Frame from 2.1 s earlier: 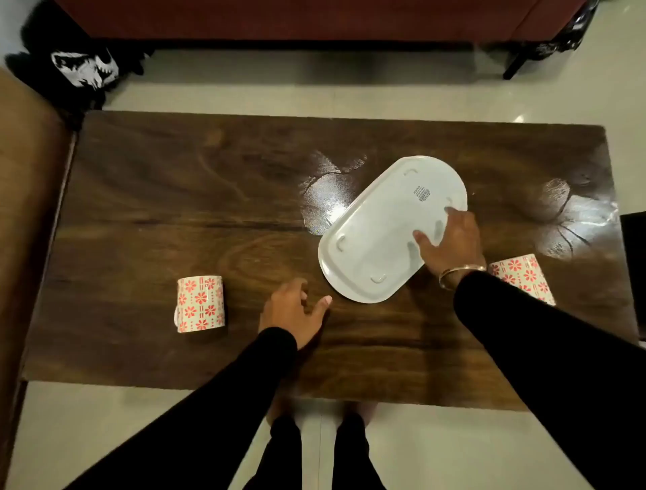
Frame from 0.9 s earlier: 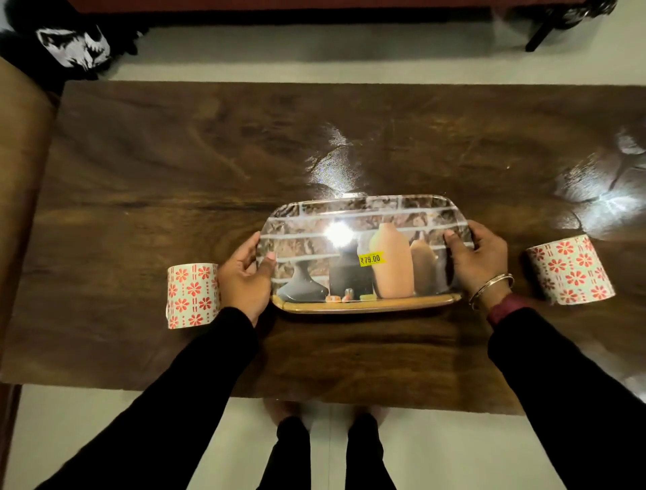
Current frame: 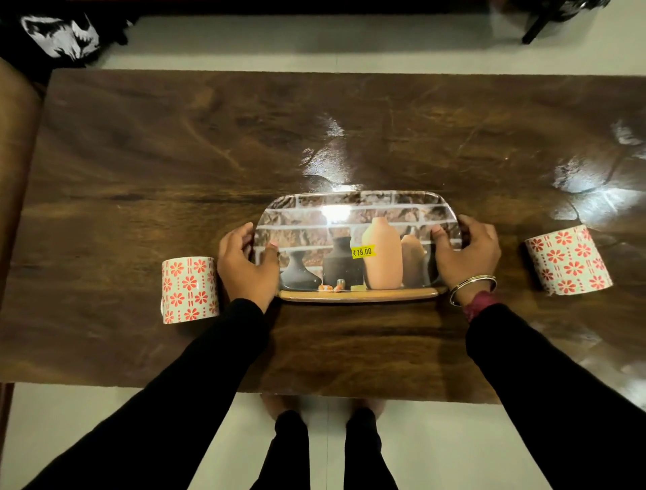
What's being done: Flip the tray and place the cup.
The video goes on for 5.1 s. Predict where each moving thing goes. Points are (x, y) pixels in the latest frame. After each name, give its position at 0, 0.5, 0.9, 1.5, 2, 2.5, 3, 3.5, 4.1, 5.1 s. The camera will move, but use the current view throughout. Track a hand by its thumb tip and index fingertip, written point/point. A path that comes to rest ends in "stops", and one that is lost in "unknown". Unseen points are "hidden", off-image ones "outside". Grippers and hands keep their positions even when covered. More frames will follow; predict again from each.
white mug with red flowers: (568, 261) (568, 261) (589, 260) (498, 233) (441, 236) (439, 239) (432, 239) stops
white mug with red flowers: (190, 289) (190, 289) (190, 289) (190, 289) (190, 289) (190, 289) (190, 289) (212, 271) (326, 232) (328, 235)
left hand: (272, 244)/(253, 226) (402, 266)/(400, 247) (455, 284)/(455, 269) (356, 298)/(352, 288) (314, 312)/(307, 301) (307, 316)/(299, 302) (238, 303)/(178, 313) (234, 287)/(181, 273) (351, 252)/(306, 210) (260, 239)/(257, 255)
right hand: (437, 228)/(456, 219) (505, 257)/(503, 276) (618, 248)/(556, 261) (460, 221)/(515, 224) (405, 223)/(466, 236) (409, 233)/(468, 228) (380, 287)/(450, 274) (305, 320)/(336, 296) (379, 311)/(410, 294) (461, 245)/(463, 240)

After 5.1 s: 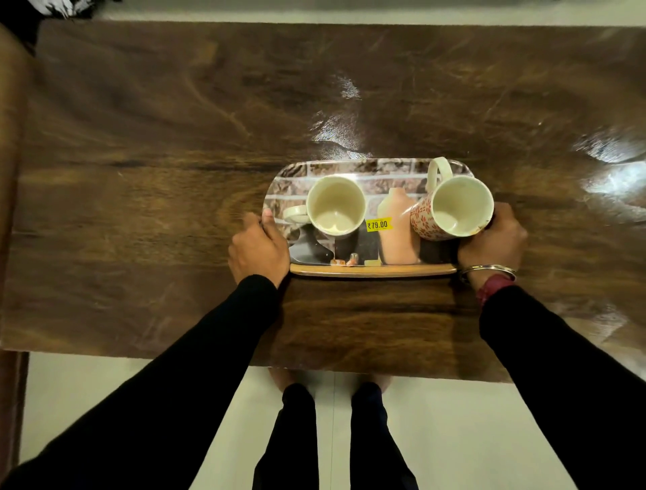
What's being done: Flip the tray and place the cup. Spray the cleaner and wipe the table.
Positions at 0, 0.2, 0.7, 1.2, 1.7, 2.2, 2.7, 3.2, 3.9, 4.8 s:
printed oval serving tray: (371, 217) (372, 217) (331, 185) (165, 140) (83, 124) (62, 108) (54, 113) (35, 111) (35, 111) hidden
white mug with red flowers: (452, 209) (452, 209) (412, 161) (188, 55) (52, 30) (27, 21) (29, 24) (22, 28) (22, 28) hidden
white mug with red flowers: (336, 206) (336, 206) (302, 180) (154, 154) (87, 142) (63, 125) (49, 126) (8, 123) (8, 123) hidden
left hand: (264, 210)/(261, 228) (265, 209)/(261, 228) (214, 197)/(221, 219) (95, 216)/(106, 231) (88, 214)/(88, 220) (80, 194)/(76, 199) (63, 202)/(66, 209) (129, 178)/(111, 181) (270, 195)/(223, 115) outside
right hand: (478, 217)/(480, 212) (479, 214)/(481, 210) (442, 178)/(450, 165) (258, 74)/(254, 55) (122, 34)/(107, 24) (88, 24)/(90, 13) (100, 10)/(108, 10) (156, 133)/(175, 107) (303, 169)/(376, 108) outside

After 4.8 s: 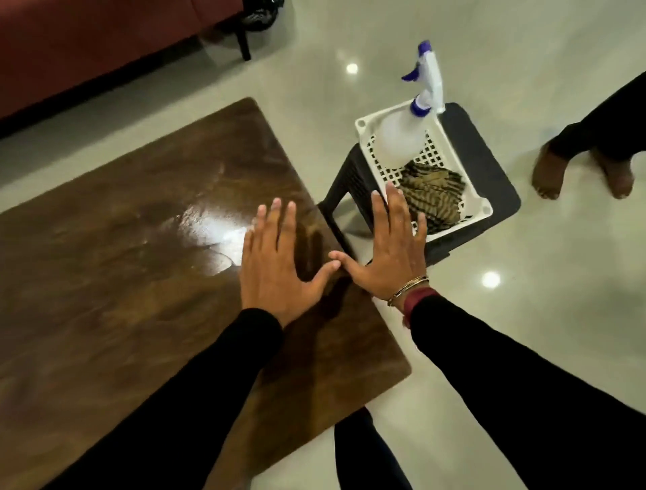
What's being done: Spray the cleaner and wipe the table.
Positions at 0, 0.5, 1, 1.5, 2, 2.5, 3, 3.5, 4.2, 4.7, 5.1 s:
white spray bottle with blue nozzle: (412, 119) (412, 119) (412, 119) (418, 121) (352, 195) (262, 292) (246, 264) (234, 253) (220, 259) (229, 292) (249, 313)
brown checkered cloth: (432, 194) (432, 194) (432, 194) (441, 186) (420, 112) (284, 188) (288, 155) (279, 177) (263, 189) (226, 177) (266, 202)
left hand: (336, 257)/(286, 201) (437, 194)/(400, 146) (455, 116)/(404, 70) (441, 118)/(418, 82) (370, 175)/(359, 146) (259, 258)/(250, 245) (234, 231)/(227, 221) (217, 217)/(212, 206) (203, 220)/(196, 208) (209, 249)/(202, 239) (231, 272)/(221, 262)
right hand: (335, 247)/(381, 189) (421, 197)/(456, 154) (419, 193)/(443, 168) (425, 186)/(442, 166) (416, 111)/(422, 111) (257, 214)/(268, 173) (268, 175)/(276, 145) (260, 202)/(262, 171) (244, 218)/(242, 190) (207, 203)/(204, 176) (253, 230)/(246, 200)

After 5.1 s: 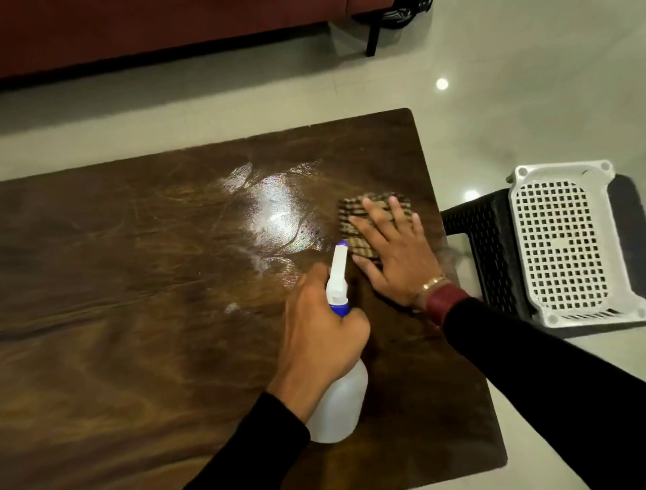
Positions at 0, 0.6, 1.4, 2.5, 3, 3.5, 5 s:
white spray bottle with blue nozzle: (337, 349) (359, 420) outside outside outside (286, 477) (260, 281)
brown checkered cloth: (374, 225) (431, 236) (457, 352) (373, 407) (342, 370) (315, 336) (301, 182)
left hand: (349, 313)/(340, 296) (373, 378)/(366, 363) (414, 475)/(408, 461) outside (335, 484)/(329, 475) (310, 417)/(305, 410) (271, 245)/(262, 238)
right hand: (359, 256)/(358, 219) (413, 260)/(423, 221) (438, 383)/(446, 330) (345, 441)/(347, 390) (319, 407)/(320, 356) (294, 373)/(298, 332) (287, 209)/(288, 175)

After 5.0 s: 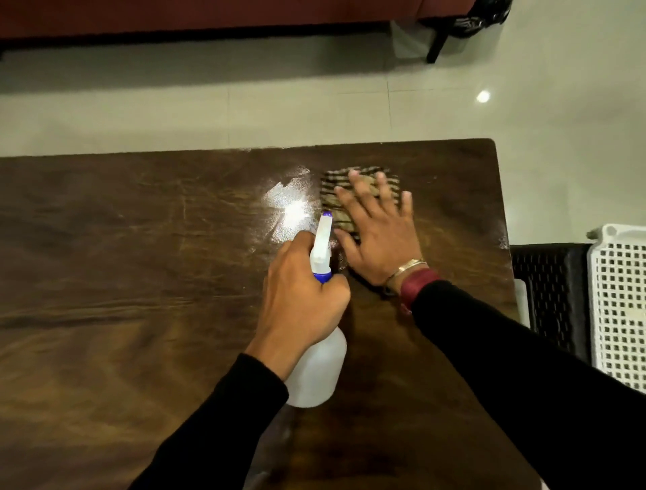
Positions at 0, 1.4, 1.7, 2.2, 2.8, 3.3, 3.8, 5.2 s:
white spray bottle with blue nozzle: (318, 315) (232, 419) (218, 454) outside outside outside outside outside
brown checkered cloth: (359, 199) (328, 236) (302, 236) (302, 288) (337, 363) (350, 427) (383, 463) (242, 434)
left hand: (334, 275)/(325, 267) (250, 372)/(237, 361) (236, 407)/(225, 390) (244, 451)/(235, 437) outside outside outside outside
right hand: (341, 227)/(345, 188) (301, 267)/(313, 224) (268, 260)/(283, 220) (272, 318)/(286, 273) (309, 397)/(318, 345) (318, 462)/(330, 406) (340, 481)/(368, 432) (209, 471)/(218, 417)

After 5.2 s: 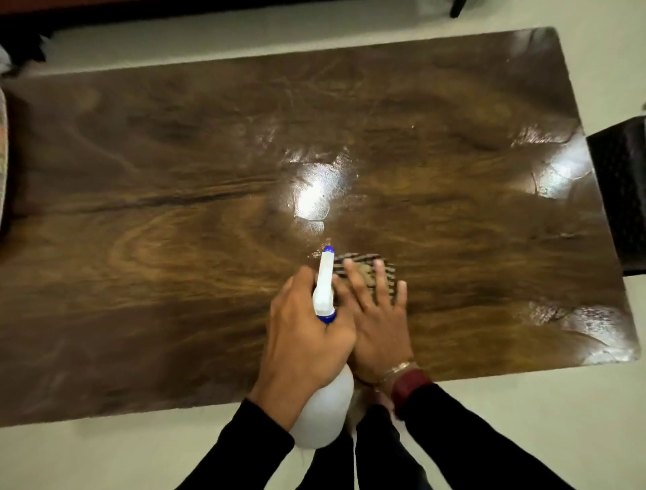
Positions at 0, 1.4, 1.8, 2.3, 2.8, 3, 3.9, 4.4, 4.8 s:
white spray bottle with blue nozzle: (324, 351) (318, 178) (308, 141) (293, 142) (257, 139) (241, 155) (210, 223) (212, 283) (221, 341)
brown checkered cloth: (361, 281) (352, 109) (395, 88) (371, 56) (336, 56) (273, 75) (285, 132) (280, 178) (304, 206)
left hand: (337, 305)/(326, 301) (328, 138)/(320, 133) (318, 100)/(307, 101) (304, 104)/(294, 105) (267, 101)/(255, 101) (248, 121)/(236, 119) (220, 188)/(213, 186) (223, 248)/(216, 240) (231, 301)/(226, 296)
right hand: (335, 313)/(337, 271) (322, 125)/(327, 102) (369, 100)/(380, 78) (346, 71)/(356, 48) (312, 72)/(322, 50) (250, 97)/(254, 75) (255, 152)/(265, 124) (249, 203)/(255, 176) (271, 226)/(281, 195)

